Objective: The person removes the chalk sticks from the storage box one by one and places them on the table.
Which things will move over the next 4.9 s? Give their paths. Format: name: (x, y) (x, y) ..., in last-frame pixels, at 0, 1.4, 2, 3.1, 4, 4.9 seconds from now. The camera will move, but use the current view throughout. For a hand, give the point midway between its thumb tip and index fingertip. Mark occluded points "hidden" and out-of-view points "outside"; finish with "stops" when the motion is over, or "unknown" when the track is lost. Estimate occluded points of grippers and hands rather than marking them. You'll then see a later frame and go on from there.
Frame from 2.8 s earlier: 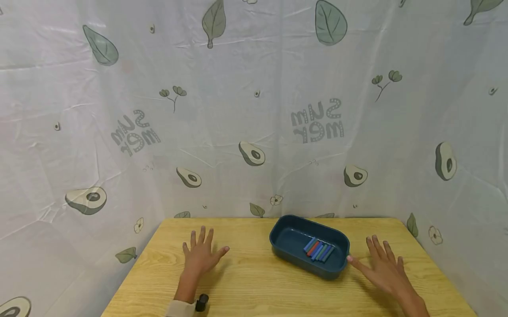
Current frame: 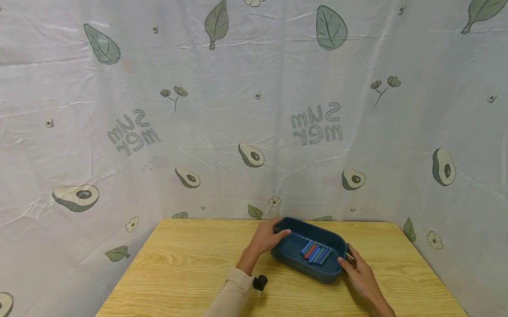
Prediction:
blue chalk stick: (306, 247) (306, 247) (307, 250) (304, 243) (263, 231) (236, 246)
left hand: (292, 224) (314, 238) (313, 248) (308, 241) (269, 226) (241, 242)

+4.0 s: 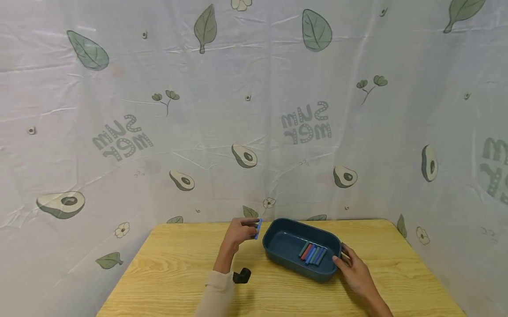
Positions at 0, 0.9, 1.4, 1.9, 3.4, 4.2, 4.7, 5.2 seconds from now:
blue chalk stick: (259, 229) (233, 246) (231, 255) (230, 258) (243, 260) stops
left hand: (264, 224) (238, 242) (235, 252) (234, 255) (248, 239) (272, 223) (288, 223) (300, 226)

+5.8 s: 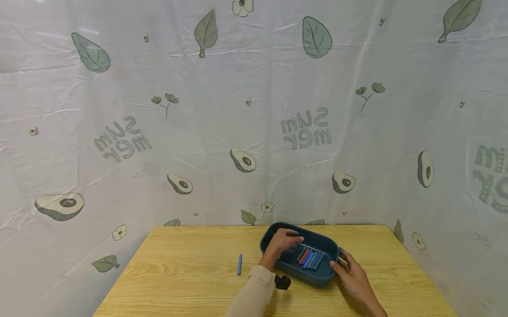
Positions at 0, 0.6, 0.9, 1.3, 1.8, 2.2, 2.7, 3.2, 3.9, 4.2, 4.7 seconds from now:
dark green chalk stick: (302, 254) (302, 254) (301, 256) (301, 255) (301, 256) (301, 253) (299, 248) (290, 239) (266, 235) (254, 234) (241, 242)
left hand: (306, 236) (309, 246) (308, 250) (308, 252) (308, 252) (306, 250) (303, 244) (295, 236) (271, 228) (259, 227) (246, 237)

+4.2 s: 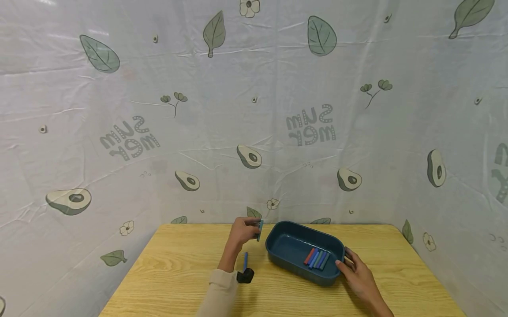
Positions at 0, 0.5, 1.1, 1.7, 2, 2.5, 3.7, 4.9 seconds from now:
dark green chalk stick: (260, 231) (247, 239) (243, 252) (243, 259) stops
left hand: (265, 225) (252, 234) (247, 247) (247, 254) (245, 256) (245, 254) (261, 232) (295, 226)

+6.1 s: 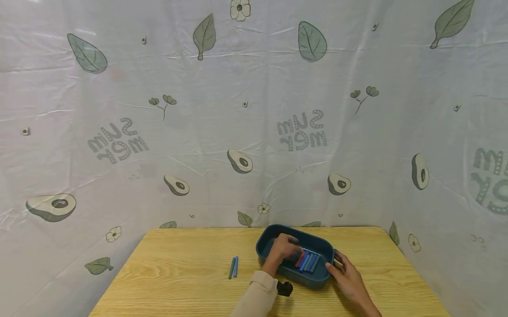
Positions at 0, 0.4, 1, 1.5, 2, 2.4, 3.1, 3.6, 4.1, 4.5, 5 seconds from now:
red chalk stick: (301, 259) (300, 260) (301, 260) (300, 259) (299, 255) (294, 250) (277, 240) (252, 237) (233, 245) (228, 257) (226, 267)
left hand: (305, 246) (307, 254) (305, 256) (304, 255) (304, 250) (301, 247) (283, 235) (257, 231) (238, 240) (233, 252) (231, 261)

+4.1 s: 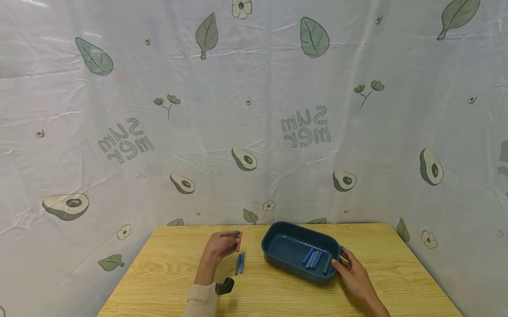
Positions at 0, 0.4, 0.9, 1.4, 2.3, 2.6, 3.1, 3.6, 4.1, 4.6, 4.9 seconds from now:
red chalk stick: (239, 241) (235, 254) (233, 263) (233, 265) hidden hidden (234, 264) stops
left hand: (244, 236) (239, 248) (238, 257) (238, 253) (264, 228) (276, 226) (291, 228) (298, 231) (306, 235) (312, 241) (314, 246)

